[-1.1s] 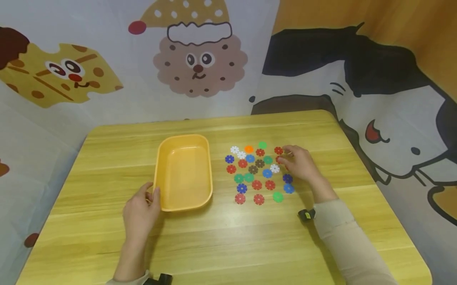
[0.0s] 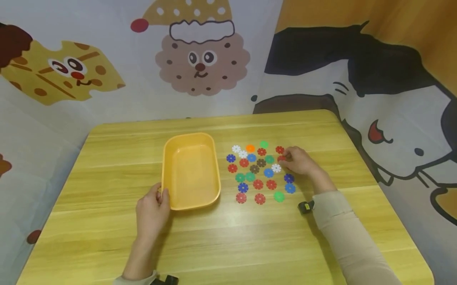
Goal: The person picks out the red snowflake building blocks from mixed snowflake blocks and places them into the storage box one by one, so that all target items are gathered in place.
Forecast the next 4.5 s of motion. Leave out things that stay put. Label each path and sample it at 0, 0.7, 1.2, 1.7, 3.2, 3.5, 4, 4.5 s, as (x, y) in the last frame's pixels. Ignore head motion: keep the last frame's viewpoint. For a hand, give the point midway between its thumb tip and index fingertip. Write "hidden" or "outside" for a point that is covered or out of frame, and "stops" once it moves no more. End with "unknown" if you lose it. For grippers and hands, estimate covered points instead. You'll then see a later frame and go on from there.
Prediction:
red snowflake block: (281, 159) (282, 157) (270, 154) (248, 150) (200, 148) (194, 151) (191, 160) (187, 161)
right hand: (283, 159) (280, 158) (267, 154) (246, 152) (199, 150) (192, 153) (189, 162) (187, 158)

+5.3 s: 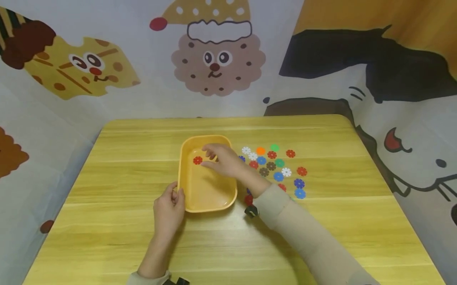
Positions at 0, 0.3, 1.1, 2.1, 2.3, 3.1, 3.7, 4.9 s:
red snowflake block: (242, 170) (242, 170) (242, 170) (242, 170) (241, 170) (241, 168) (240, 165) (226, 149)
right hand: (203, 157) (212, 155) (232, 151) (240, 167) (241, 173) (241, 172) (238, 170) (223, 150)

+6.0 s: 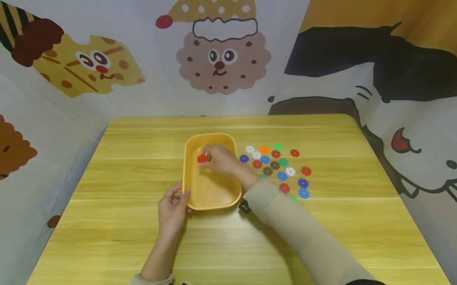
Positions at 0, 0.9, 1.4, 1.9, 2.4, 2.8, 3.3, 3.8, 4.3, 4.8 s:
right hand: (201, 162) (202, 168) (200, 165) (206, 155) (224, 150) (242, 148) (251, 153) (257, 164) (259, 167) (253, 167)

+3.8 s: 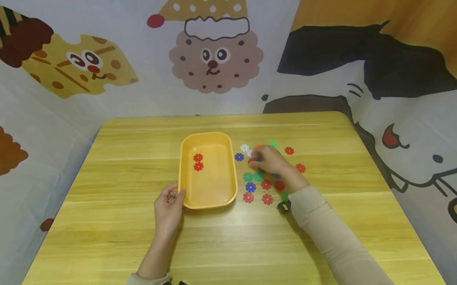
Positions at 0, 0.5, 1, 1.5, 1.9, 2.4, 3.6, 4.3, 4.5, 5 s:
red snowflake block: (252, 162) (252, 162) (249, 162) (247, 160) (243, 153) (235, 147) (204, 161) (200, 171) (199, 175) (198, 175)
right hand: (252, 163) (254, 165) (248, 165) (247, 165) (242, 155) (233, 149) (202, 163) (199, 176) (200, 177) (195, 173)

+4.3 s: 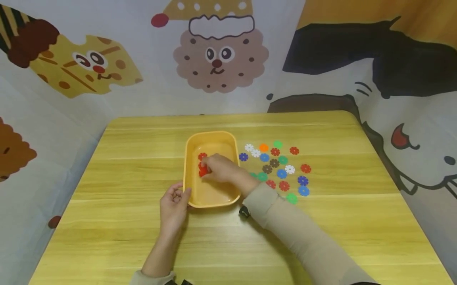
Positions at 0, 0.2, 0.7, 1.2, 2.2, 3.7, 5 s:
right hand: (203, 176) (203, 177) (199, 173) (202, 171) (230, 167) (250, 187) (248, 201)

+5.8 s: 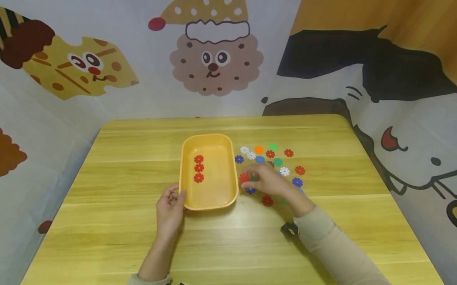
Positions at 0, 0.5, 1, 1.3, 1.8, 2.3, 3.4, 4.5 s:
red snowflake block: (244, 179) (247, 161) (233, 163) (225, 164) (211, 167) (201, 171) (198, 186) (198, 186)
right hand: (242, 183) (244, 164) (231, 166) (224, 167) (209, 170) (198, 176) (199, 189) (231, 161)

